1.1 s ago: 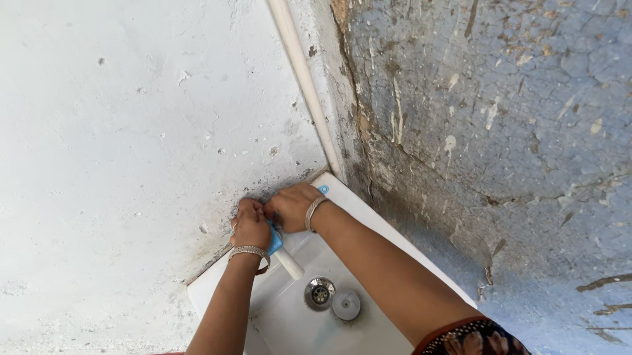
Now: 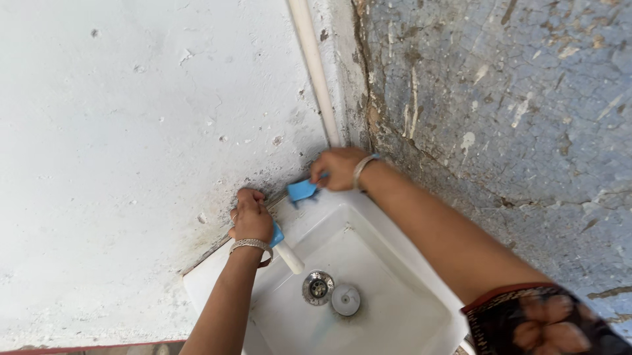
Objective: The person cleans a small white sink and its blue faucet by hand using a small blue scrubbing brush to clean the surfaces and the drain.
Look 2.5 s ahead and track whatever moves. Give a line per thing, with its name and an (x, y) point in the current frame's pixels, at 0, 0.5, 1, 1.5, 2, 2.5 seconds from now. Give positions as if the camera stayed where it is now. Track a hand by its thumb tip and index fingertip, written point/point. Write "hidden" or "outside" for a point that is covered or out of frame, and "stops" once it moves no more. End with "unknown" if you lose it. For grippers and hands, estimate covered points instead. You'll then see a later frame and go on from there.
small blue scrubbing brush: (307, 187) (287, 207) (294, 216) (310, 216) (346, 192) (339, 178)
left hand: (260, 205)/(259, 198) (261, 203)/(261, 196) (262, 200)/(263, 193) (270, 201)/(271, 195) stops
right hand: (323, 189)/(315, 186) (304, 211)/(299, 206) (309, 216)/(304, 213) (332, 225)/(320, 221) (360, 216)/(348, 202) (354, 196)/(351, 181)

